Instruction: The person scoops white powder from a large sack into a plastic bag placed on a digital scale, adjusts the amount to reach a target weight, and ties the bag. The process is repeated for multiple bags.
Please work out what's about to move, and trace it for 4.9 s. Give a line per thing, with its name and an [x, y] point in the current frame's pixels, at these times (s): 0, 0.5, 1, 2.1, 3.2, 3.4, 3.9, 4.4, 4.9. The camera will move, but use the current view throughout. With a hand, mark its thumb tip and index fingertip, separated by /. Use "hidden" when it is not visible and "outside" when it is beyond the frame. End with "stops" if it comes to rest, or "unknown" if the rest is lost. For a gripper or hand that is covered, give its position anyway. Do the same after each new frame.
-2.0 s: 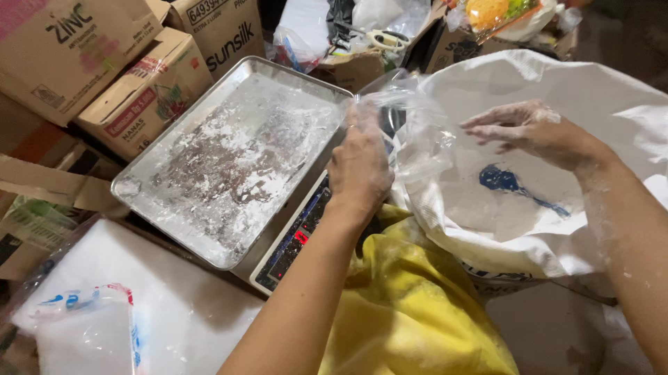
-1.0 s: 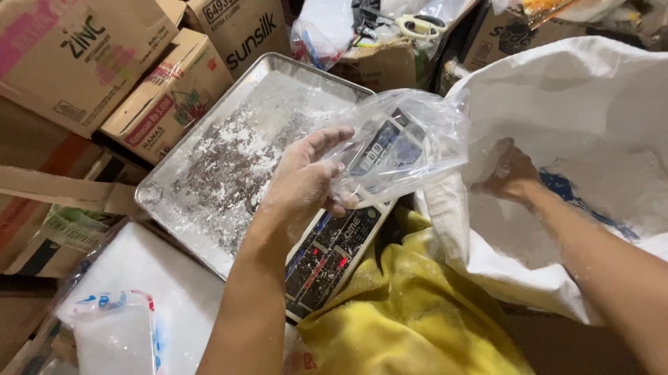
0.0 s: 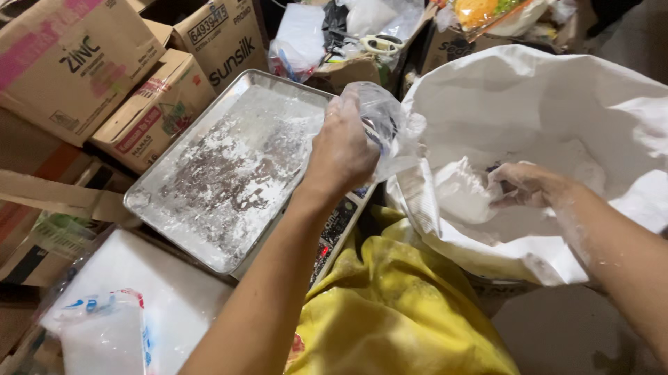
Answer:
clear plastic bag: [388, 127] [411, 145] [417, 131] [252, 106] [206, 145] stops
translucent plastic scoop: [464, 191] [520, 129] [485, 85] outside [483, 174] [471, 165] [455, 178] [476, 177] [464, 201]
left hand: [354, 143]/[347, 110] [426, 94]/[421, 108] [421, 78]/[423, 83] [160, 28]/outside [221, 151]/[183, 131] [349, 151]/[342, 122] [450, 231]/[450, 213] [443, 238]/[436, 235] [447, 246]/[443, 246]
right hand: [492, 184]/[489, 183] [568, 121]/[563, 120] [468, 67]/[519, 13] outside [490, 165]/[529, 133] [467, 186]/[480, 136] [462, 199]/[462, 159] [474, 178]/[476, 168] [464, 209]/[464, 195]

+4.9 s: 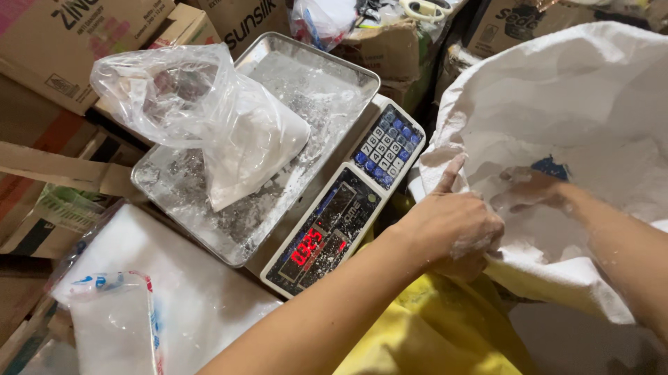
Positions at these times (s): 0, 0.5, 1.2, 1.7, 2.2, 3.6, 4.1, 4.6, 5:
clear plastic bag: [219, 120] [219, 120] [219, 120] [243, 139] [219, 144] [206, 134] [207, 131] [192, 115] [192, 115]
translucent plastic scoop: [499, 193] [504, 195] [578, 130] [436, 0] [209, 15] [167, 0] [232, 18] outside [551, 157]
left hand: [484, 252]/[479, 251] [463, 265]/[472, 260] [474, 205]/[468, 171] [128, 72]/[112, 63] [92, 129]/[99, 84] [105, 90]/[86, 21] [97, 78]/outside [413, 93]/[422, 57] [548, 287]/[577, 225]
right hand: [498, 203]/[499, 186] [533, 174]/[528, 180] [667, 103]/[660, 108] outside outside outside outside outside [552, 177]/[579, 102]

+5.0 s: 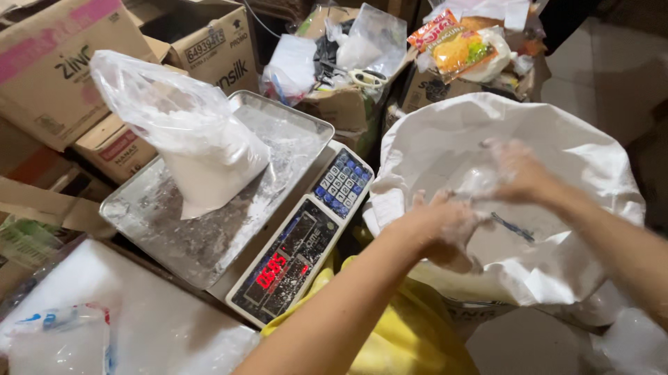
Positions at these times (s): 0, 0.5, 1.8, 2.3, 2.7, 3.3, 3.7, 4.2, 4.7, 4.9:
clear plastic bag: [193, 135] [193, 135] [193, 135] [193, 135] [193, 135] [193, 135] [195, 157] [178, 151] [147, 168] [138, 171]
translucent plastic scoop: [475, 182] [446, 200] [470, 232] [485, 207] [478, 206] [455, 119] [339, 104] [299, 58] [201, 68] [174, 76]
left hand: [472, 269]/[489, 223] [450, 269]/[456, 269] [460, 278]/[471, 268] [467, 215]/[455, 207] [368, 147]/[375, 155] [250, 96]/[277, 88] [221, 98]/[239, 97] [154, 53]/[139, 54] [118, 57]/[138, 64] [105, 45]/[130, 49]
right hand: [477, 197]/[488, 142] [470, 228]/[454, 185] [468, 223]/[465, 219] [506, 180]/[501, 186] [522, 181]/[519, 188] [501, 89]/[500, 102] [378, 62]/[381, 81] [328, 15]/[355, 20] [172, 41]/[200, 0] [154, 78]/[149, 13]

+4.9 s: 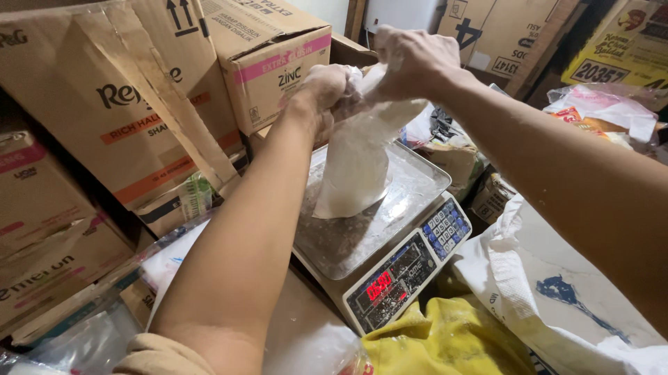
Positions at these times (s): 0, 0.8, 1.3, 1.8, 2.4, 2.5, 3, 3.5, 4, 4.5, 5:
clear plastic bag: [352, 165] [357, 163] [362, 154] [364, 158] [372, 155] [371, 157] [364, 158] [367, 151] [368, 148] stops
translucent plastic scoop: [384, 104] [403, 89] [400, 90] [413, 95] [400, 92] [400, 92] [395, 78] [419, 74] [456, 82] [440, 89] [446, 97]
left hand: [346, 70]/[357, 77] [364, 76]/[367, 80] [340, 64]/[351, 67] [369, 89]/[367, 102] [382, 71]/[396, 66] [367, 90]/[375, 88] [331, 116]/[354, 117] [325, 116]/[352, 116] [315, 116]/[347, 112] [307, 117]/[334, 120] [296, 133]/[323, 132]
right hand: [373, 102]/[389, 58] [378, 75]/[407, 26] [388, 92]/[404, 31] [392, 99]/[418, 43] [386, 102]/[409, 29] [387, 105]/[407, 33] [394, 80]/[426, 43] [432, 67]/[472, 52] [500, 67]/[525, 58] [481, 79]/[503, 70] [493, 90]/[510, 84]

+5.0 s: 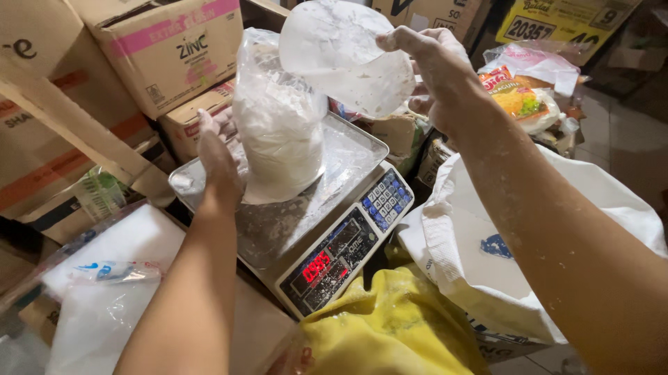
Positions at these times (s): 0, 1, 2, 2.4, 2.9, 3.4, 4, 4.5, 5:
translucent plastic scoop: [344, 57] [483, 212] [529, 202] [495, 164] [398, 43] [327, 21] [337, 36] [339, 36] [330, 27]
left hand: [198, 112]/[235, 109] [452, 220]/[444, 200] [437, 198]/[429, 184] [417, 191]/[406, 179] [317, 166]/[268, 174] [329, 176]/[300, 171] [361, 183]/[339, 171] [363, 185]/[344, 175] [368, 191]/[349, 176]
right hand: [385, 45]/[409, 38] [489, 230]/[506, 191] [564, 190]/[570, 182] [548, 144]/[547, 145] [442, 24]/[471, 3] [332, 9]/outside [366, 15]/[408, 0] [368, 19]/outside [347, 16]/outside

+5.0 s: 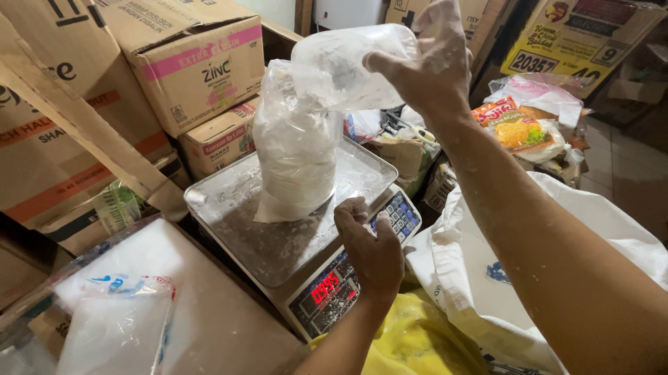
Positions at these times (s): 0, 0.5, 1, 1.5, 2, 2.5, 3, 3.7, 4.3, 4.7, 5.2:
clear plastic bag: [297, 146] [297, 146] [297, 146] [297, 146] [297, 146] [297, 146] [297, 146] [297, 151] [297, 132] [295, 153] [307, 149]
translucent plastic scoop: [353, 68] [363, 75] [368, 86] [456, 151] [541, 268] hidden hidden hidden hidden hidden hidden
left hand: [381, 218]/[363, 203] [399, 222]/[380, 209] [398, 220]/[380, 210] [438, 209]/[421, 196] [515, 239]/[514, 223] [509, 232]/[513, 215] [355, 141]/[354, 130] [260, 64]/[256, 72] [224, 21]/[237, 38] [297, 28]/[308, 43] [331, 127]/[288, 76]
right hand: [369, 60]/[419, 16] [391, 64]/[430, 52] [405, 73]/[435, 70] [503, 153]/[505, 155] [555, 259]/[568, 266] [542, 230]/[532, 255] [354, 118]/[349, 122] [339, 65]/[339, 73] [407, 30]/[411, 14] [296, 122]/[295, 99] [321, 64]/[331, 100]

